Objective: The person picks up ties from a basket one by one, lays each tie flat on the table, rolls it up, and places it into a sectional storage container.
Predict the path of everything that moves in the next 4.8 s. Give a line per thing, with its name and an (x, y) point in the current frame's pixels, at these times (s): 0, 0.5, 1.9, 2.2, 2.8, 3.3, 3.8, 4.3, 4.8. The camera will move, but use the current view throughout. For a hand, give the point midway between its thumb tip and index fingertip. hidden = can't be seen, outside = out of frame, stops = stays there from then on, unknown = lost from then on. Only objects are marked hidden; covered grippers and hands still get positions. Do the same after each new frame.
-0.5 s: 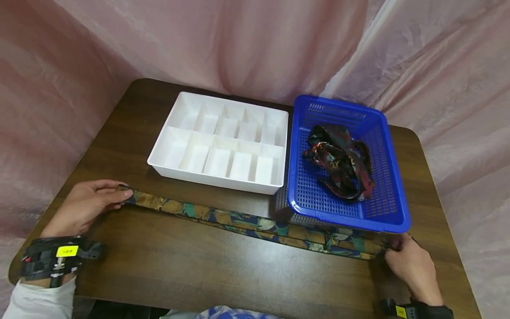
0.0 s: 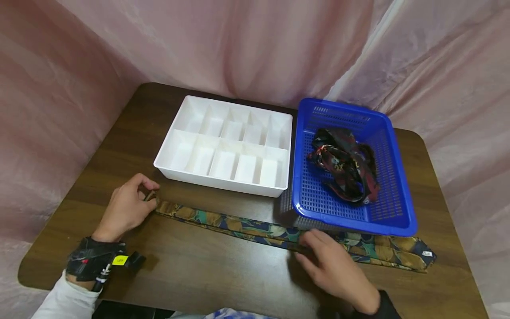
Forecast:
navy, green and gold floral tie: (283, 237) (309, 238) (326, 244) (325, 245) (326, 243) stops
left hand: (155, 197) (197, 225) (194, 219) (194, 216) (193, 216) (193, 217) (192, 221) (191, 222) (195, 220)

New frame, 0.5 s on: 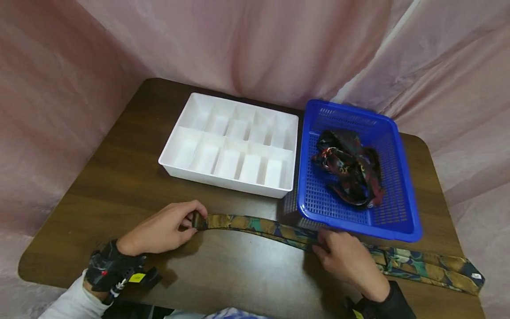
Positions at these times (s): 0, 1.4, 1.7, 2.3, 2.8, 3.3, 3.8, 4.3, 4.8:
navy, green and gold floral tie: (312, 240) (330, 247) (329, 247) (330, 245) (332, 246) stops

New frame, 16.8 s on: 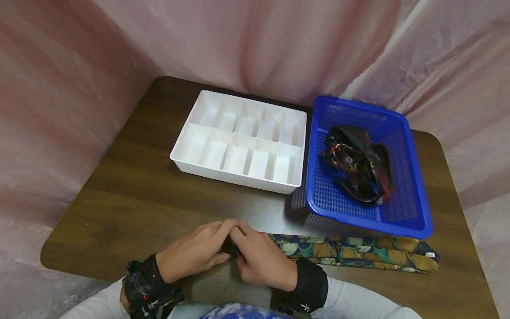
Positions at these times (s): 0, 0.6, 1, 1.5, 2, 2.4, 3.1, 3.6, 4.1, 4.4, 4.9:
navy, green and gold floral tie: (327, 250) (327, 249) (331, 250) (329, 248) (326, 249) (326, 249) (323, 249) (322, 249) (320, 249) (318, 249) (314, 248)
right hand: (234, 247) (235, 244) (242, 247) (242, 243) (241, 245) (246, 250) (245, 252) (245, 254) (251, 250) (250, 251) (245, 246)

